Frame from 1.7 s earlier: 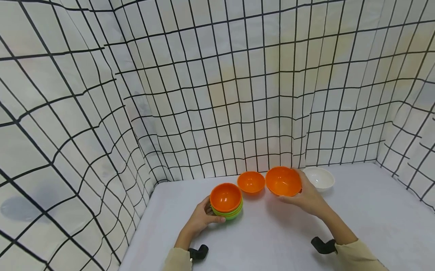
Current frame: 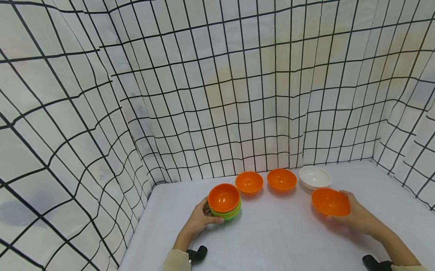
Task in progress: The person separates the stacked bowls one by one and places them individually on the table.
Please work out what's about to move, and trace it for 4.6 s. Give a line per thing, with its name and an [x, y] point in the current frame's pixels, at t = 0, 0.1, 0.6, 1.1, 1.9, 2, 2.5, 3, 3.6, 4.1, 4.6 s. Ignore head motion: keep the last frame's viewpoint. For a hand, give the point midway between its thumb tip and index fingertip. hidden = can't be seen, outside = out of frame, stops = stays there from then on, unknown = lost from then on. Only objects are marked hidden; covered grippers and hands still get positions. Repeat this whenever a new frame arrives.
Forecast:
right hand: [325, 202] [326, 201] [327, 201] [328, 201] [323, 193] [318, 191] [268, 196] [234, 198] [222, 196] stops

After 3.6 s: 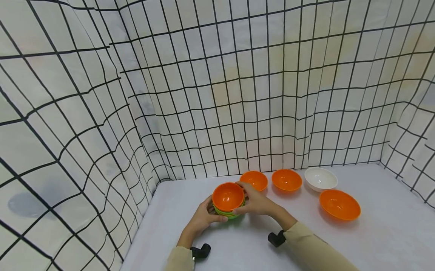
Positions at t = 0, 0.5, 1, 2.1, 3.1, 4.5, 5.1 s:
dark orange bowl: [228, 197] [228, 197] [228, 197] [228, 196] [236, 189] [283, 204] [295, 207]
right hand: [226, 195] [222, 195] [223, 196] [222, 195] [229, 188] [274, 201] [287, 207]

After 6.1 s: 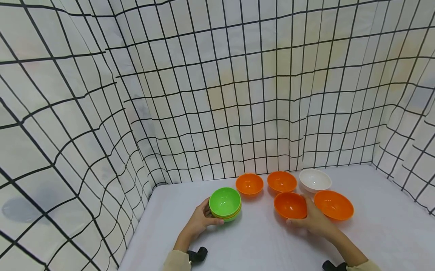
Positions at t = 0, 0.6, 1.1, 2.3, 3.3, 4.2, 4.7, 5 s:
green bowl: [224, 202] [224, 202] [224, 202] [224, 202] [222, 200] [223, 198] [231, 193] [238, 192]
right hand: [283, 207] [283, 207] [284, 203] [230, 198] [217, 202] [218, 199] [224, 195] [231, 193]

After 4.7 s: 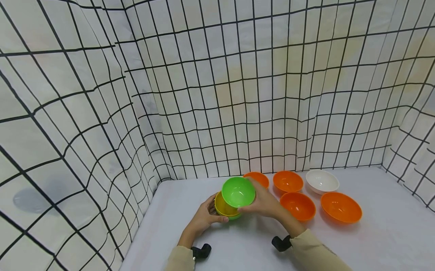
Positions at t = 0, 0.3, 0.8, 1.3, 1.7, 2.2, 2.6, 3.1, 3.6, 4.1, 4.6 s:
green bowl: [239, 192] [245, 191] [254, 195] [259, 203] [259, 208] [261, 211] [262, 210] [262, 210] [263, 210] [265, 213] [265, 213]
yellow bowl: [225, 205] [225, 205] [225, 205] [234, 201] [234, 200] [234, 201] [234, 200] [234, 200] [233, 200] stops
right hand: [230, 193] [237, 191] [245, 194] [250, 202] [248, 207] [252, 209] [254, 209] [253, 208] [251, 205] [250, 200] [228, 197]

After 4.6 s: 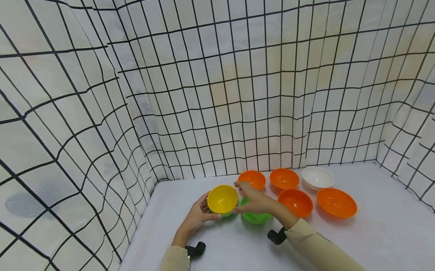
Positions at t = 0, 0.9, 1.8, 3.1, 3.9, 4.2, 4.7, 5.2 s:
yellow bowl: [223, 199] [222, 200] [221, 199] [230, 195] [228, 204] [227, 205] [223, 211] [221, 215]
green bowl: [226, 215] [224, 215] [224, 216] [216, 207] [214, 192] [215, 188] stops
left hand: [209, 201] [209, 200] [209, 201] [209, 201] [204, 196] [202, 191] stops
right hand: [225, 196] [217, 198] [216, 199] [225, 194] [223, 201] [221, 203] [217, 210] [216, 213]

